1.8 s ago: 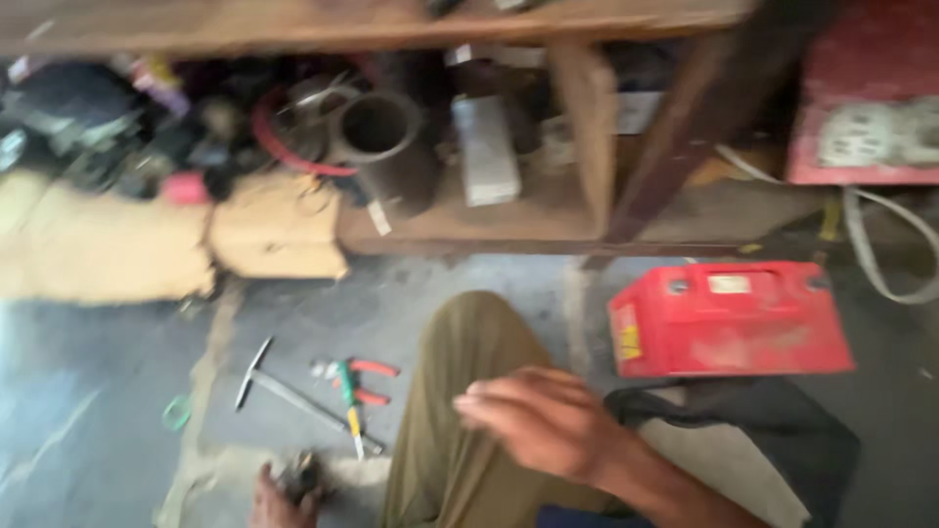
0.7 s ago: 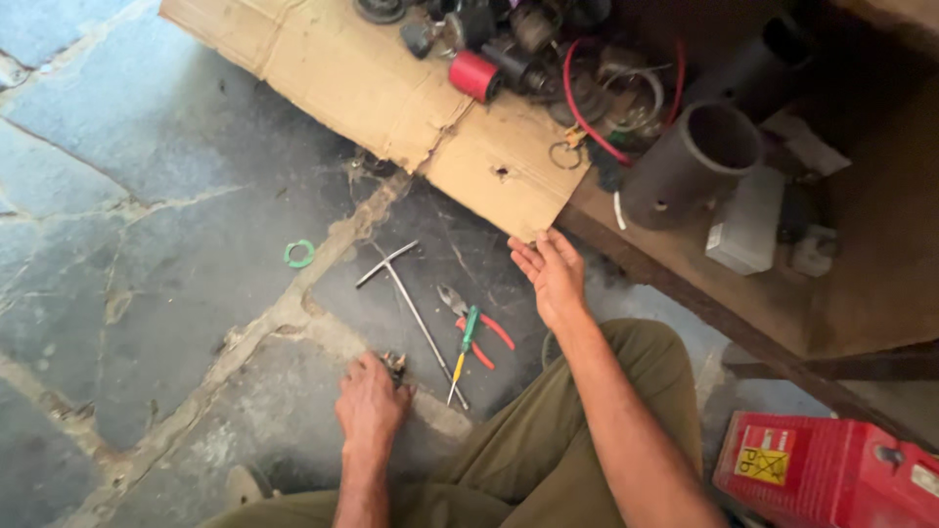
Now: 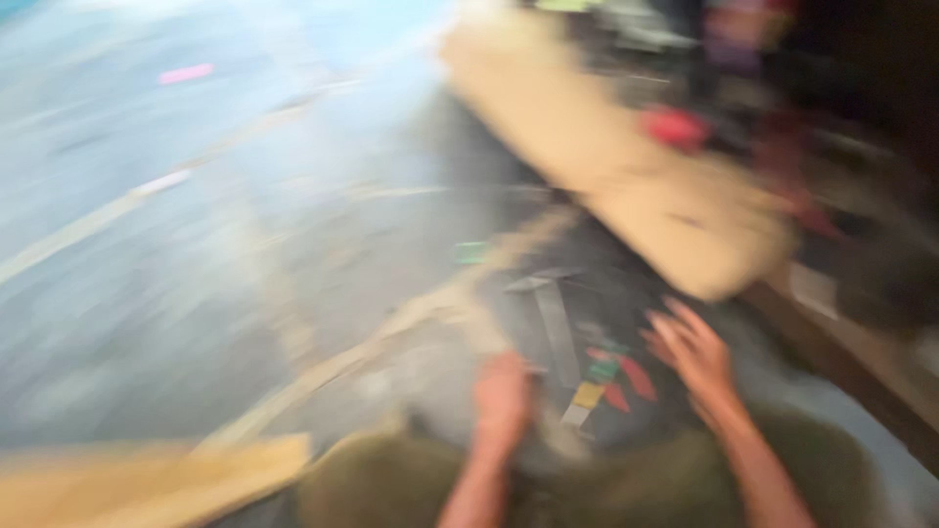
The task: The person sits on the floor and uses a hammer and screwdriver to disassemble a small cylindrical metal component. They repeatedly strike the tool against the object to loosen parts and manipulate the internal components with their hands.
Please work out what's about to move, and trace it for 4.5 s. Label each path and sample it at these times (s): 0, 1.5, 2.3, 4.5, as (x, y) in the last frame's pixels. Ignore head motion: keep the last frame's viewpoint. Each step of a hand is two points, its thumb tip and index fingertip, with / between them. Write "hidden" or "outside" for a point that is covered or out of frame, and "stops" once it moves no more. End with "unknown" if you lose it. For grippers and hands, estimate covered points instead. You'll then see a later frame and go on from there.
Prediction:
left hand: (530, 372)/(523, 361) (501, 367)/(503, 322) (512, 364)/(497, 319) (296, 514)/(256, 491)
right hand: (666, 326)/(670, 304) (594, 396)/(608, 379) (582, 366)/(596, 352) (575, 359)/(587, 327)

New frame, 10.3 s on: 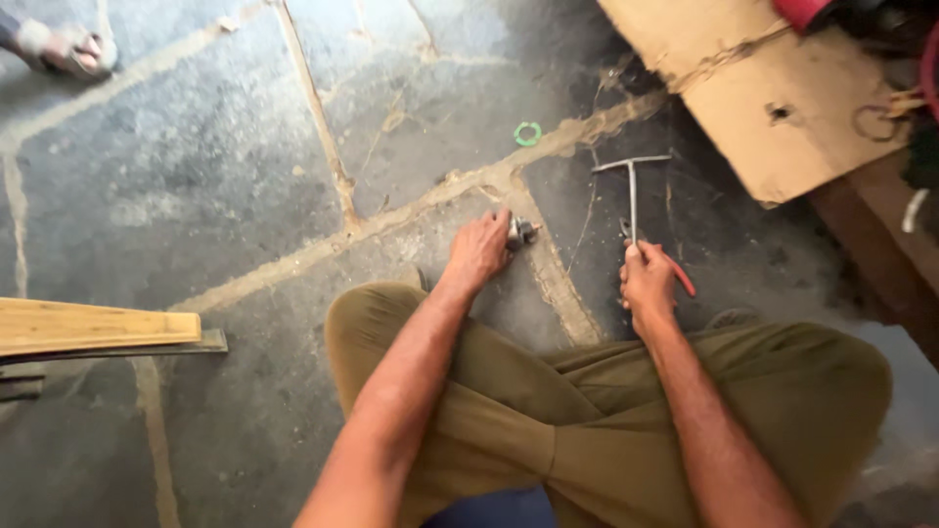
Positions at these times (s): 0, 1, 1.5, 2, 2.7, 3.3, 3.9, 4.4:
small cylindrical metal component: (515, 232) (510, 222) (510, 222) (510, 222) (510, 222) (514, 290) (537, 267) (538, 262)
wooden-handled ball-peen hammer: hidden hidden hidden hidden (562, 264) (605, 287) stops
green and yellow screwdriver: (665, 311) (665, 311) (665, 311) (665, 311) (665, 311) (656, 302) (647, 295) (639, 252)
metal T-handle wrench: (632, 217) (622, 242) stops
left hand: (510, 251)/(507, 211) (482, 398)/(450, 384) outside outside (519, 239)/(510, 189) (512, 318)/(506, 275) (533, 290)/(537, 250) (535, 275)/(543, 238)
right hand: (626, 239)/(620, 234) (601, 356)/(622, 353) (596, 305)/(602, 300) (638, 271)/(655, 244) (551, 294)/(578, 299) (621, 284)/(647, 273) (647, 316)/(656, 277) (640, 266)/(663, 242)

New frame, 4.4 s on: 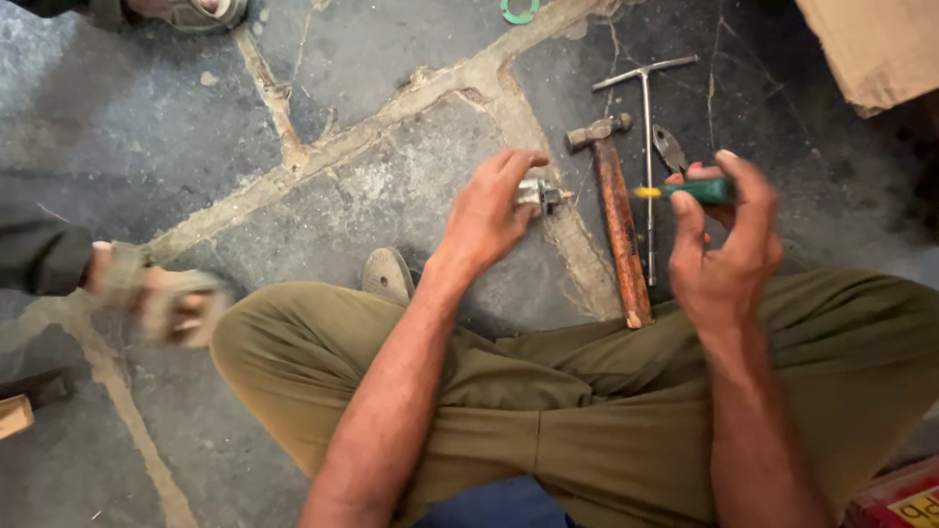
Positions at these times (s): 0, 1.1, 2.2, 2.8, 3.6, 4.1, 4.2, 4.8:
small cylindrical metal component: (536, 195) (532, 195) (545, 204) (540, 204) (544, 218) stops
wooden-handled ball-peen hammer: (618, 217) (618, 217) (616, 207) (661, 185) (671, 188) (694, 194) (722, 196) (696, 234)
green and yellow screwdriver: (678, 191) (533, 200) (537, 172) (533, 171) (542, 167) (560, 187) (565, 192) (568, 192)
left hand: (531, 209)/(541, 161) (522, 200)/(541, 165) (540, 193)/(535, 182) (537, 187)/(528, 178) (543, 199)/(536, 192) (544, 208)/(544, 198) stops
right hand: (670, 199)/(706, 168) (552, 208)/(552, 172) (604, 242)/(634, 195) (643, 196)/(660, 170) (649, 215)/(669, 174) (667, 231)/(710, 183) (665, 255)/(722, 204) (675, 294)/(738, 213)

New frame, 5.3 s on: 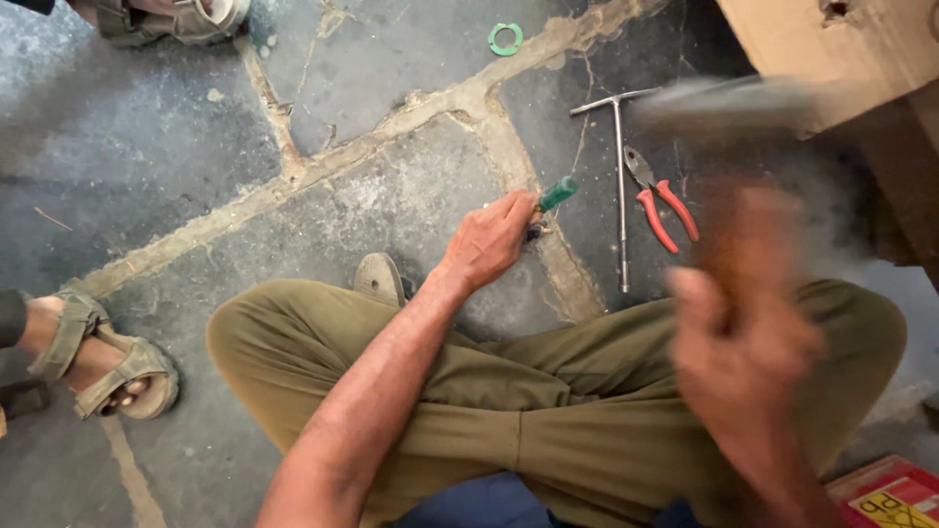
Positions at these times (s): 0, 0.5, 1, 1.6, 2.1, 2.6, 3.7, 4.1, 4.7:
small cylindrical metal component: (533, 230) (530, 231) (525, 234) (517, 231) (510, 233) (493, 214) (491, 190) (424, 166) (431, 195)
wooden-handled ball-peen hammer: (731, 220) (752, 218) (633, 206) (601, 176) (634, 184) stops
green and yellow screwdriver: (552, 199) (550, 193) (540, 194) (525, 175) (534, 221) (522, 243) (526, 231) (667, 176) (633, 191)
left hand: (524, 220)/(534, 204) (522, 216)/(527, 206) (519, 216)/(518, 210) (512, 245)/(514, 202) (517, 266)/(514, 209) (504, 235)/(485, 193) (497, 201)/(474, 165) (475, 192)/(431, 146) (487, 241)/(441, 157)
right hand: (668, 280)/(725, 204) (689, 256)/(753, 183) (648, 238)/(689, 160) (591, 207)/(616, 162) (525, 233)/(540, 199) (533, 262)/(537, 258) (545, 251)/(547, 232) (669, 193)/(668, 187) (628, 202)/(646, 182)

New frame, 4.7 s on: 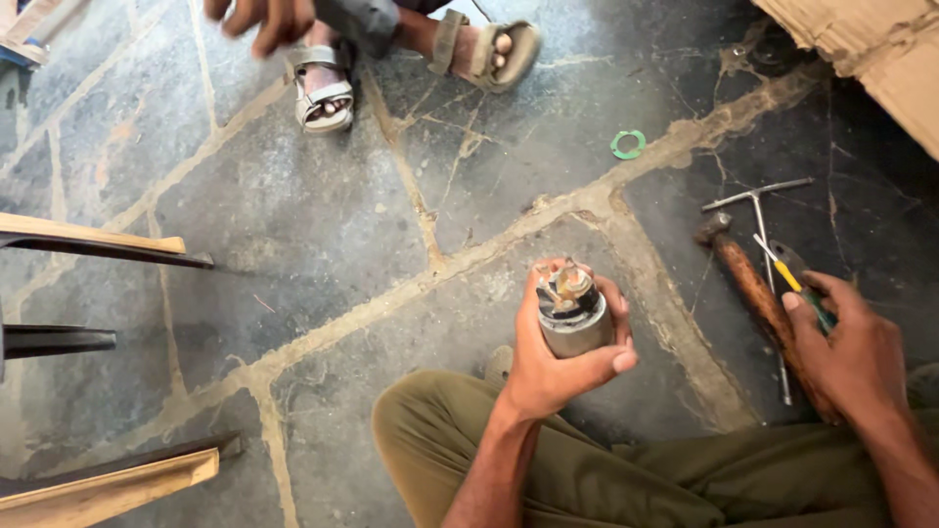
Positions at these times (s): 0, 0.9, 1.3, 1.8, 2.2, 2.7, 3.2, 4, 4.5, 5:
small cylindrical metal component: (572, 312) (634, 308) (634, 297) (634, 304) (638, 302) (638, 290) (648, 310) (648, 314) stops
wooden-handled ball-peen hammer: (763, 305) (763, 305) (763, 305) (763, 305) (763, 305) (763, 305) (766, 295) (853, 369) (881, 348) (870, 284)
green and yellow screwdriver: (795, 285) (778, 285) (796, 301) (689, 309) (672, 281) (669, 273) (667, 267) (658, 276) (655, 281) (657, 273)
left hand: (631, 359)/(582, 276) (633, 337)/(626, 293) (627, 318)/(635, 274) (624, 326)/(639, 271) (626, 323)/(640, 262) (643, 298)/(644, 269) (655, 294)/(654, 284) (645, 302)/(651, 293) stops
right hand: (789, 298)/(812, 274) (782, 303)/(799, 281) (787, 314)/(816, 298) (681, 316)/(707, 296) (664, 296)/(671, 264) (662, 296)/(669, 271) (739, 332)/(779, 294) (797, 409)/(834, 336) (815, 379)/(853, 299) (815, 327)/(844, 266)

